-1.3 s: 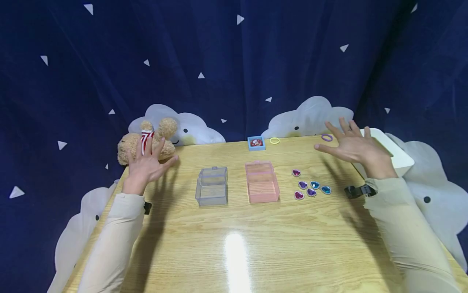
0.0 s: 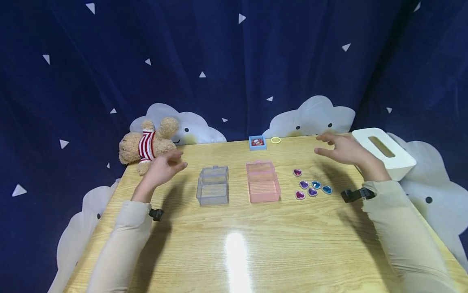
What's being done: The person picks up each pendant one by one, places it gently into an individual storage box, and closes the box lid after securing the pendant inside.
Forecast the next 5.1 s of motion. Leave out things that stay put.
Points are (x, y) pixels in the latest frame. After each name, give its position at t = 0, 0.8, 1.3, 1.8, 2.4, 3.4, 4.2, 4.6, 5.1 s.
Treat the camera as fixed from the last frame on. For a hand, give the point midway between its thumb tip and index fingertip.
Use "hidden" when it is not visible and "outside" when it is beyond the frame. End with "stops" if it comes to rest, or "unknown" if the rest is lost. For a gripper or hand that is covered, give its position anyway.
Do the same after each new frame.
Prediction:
magenta heart pendant: (297, 173) (297, 173) (297, 173) (297, 173) (297, 172) (298, 171) (289, 166) (278, 171) (270, 182)
left hand: (187, 158) (210, 170) (226, 176) (242, 180) (252, 183) stops
right hand: (317, 143) (309, 154) (304, 160) (302, 165) (300, 170) (298, 172) (290, 169) (279, 173) (272, 184)

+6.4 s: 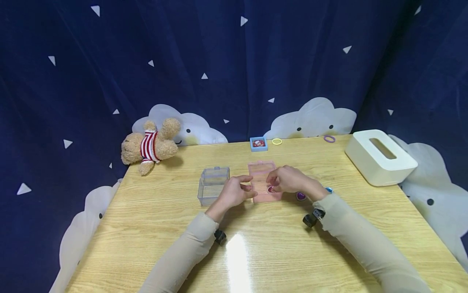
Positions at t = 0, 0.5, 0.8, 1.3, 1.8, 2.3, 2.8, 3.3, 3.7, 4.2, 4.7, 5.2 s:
purple heart pendant: (305, 186) (305, 186) (305, 186) (305, 186) (305, 185) (303, 181) (303, 180) (293, 173) (281, 172) (270, 181) (267, 185) (264, 191)
right hand: (272, 187) (279, 174) (288, 172) (300, 178) (304, 185) (305, 184) (303, 182) (295, 175) (283, 174) (272, 182) (269, 188) (270, 188)

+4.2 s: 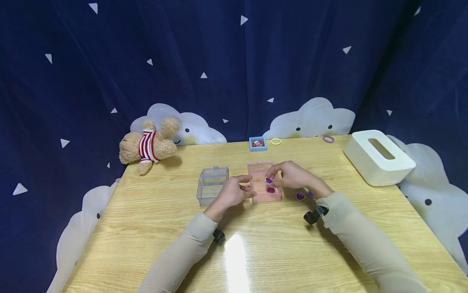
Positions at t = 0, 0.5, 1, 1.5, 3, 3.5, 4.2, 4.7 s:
purple heart pendant: (269, 181) (267, 185) (263, 191) stops
blue heart pendant: (316, 187) (316, 187) (316, 187) (316, 187) (316, 187) (315, 184) (314, 180) (304, 174)
right hand: (271, 182) (268, 188) (269, 188) (271, 183) (314, 183) (315, 185) (314, 181) (304, 175)

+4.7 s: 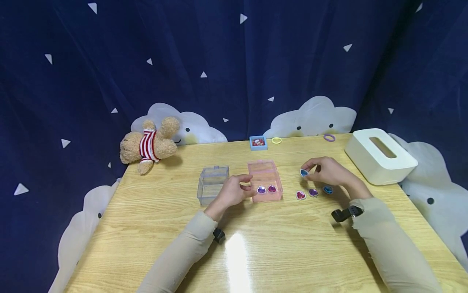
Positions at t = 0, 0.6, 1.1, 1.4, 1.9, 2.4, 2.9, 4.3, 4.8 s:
blue heart pendant: (304, 173) (277, 175) (268, 183) (268, 185) stops
left hand: (256, 184) (256, 184) (256, 184) (256, 184) (256, 184) (253, 182) (243, 178) (205, 185) (205, 187)
right hand: (305, 174) (279, 177) (270, 186) (269, 187) (269, 187) (272, 181) (280, 175) (300, 194) (301, 195)

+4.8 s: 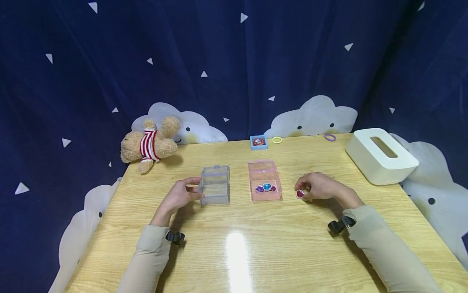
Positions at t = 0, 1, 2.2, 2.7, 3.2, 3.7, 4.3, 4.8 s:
magenta heart pendant: (300, 194) (290, 180) (241, 175) (226, 179) (219, 187) (218, 190) (219, 194) (220, 194)
right hand: (301, 195) (291, 181) (243, 177) (227, 181) (220, 189) (220, 192) (220, 192) (222, 188)

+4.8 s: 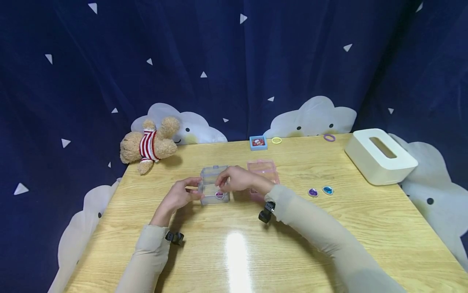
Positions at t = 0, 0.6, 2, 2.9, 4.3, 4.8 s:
purple heart pendant: (313, 192) (313, 192) (313, 192) (312, 191) (289, 174) (262, 171)
right hand: (221, 188) (240, 179) (304, 184) (311, 192) (290, 176) (263, 173)

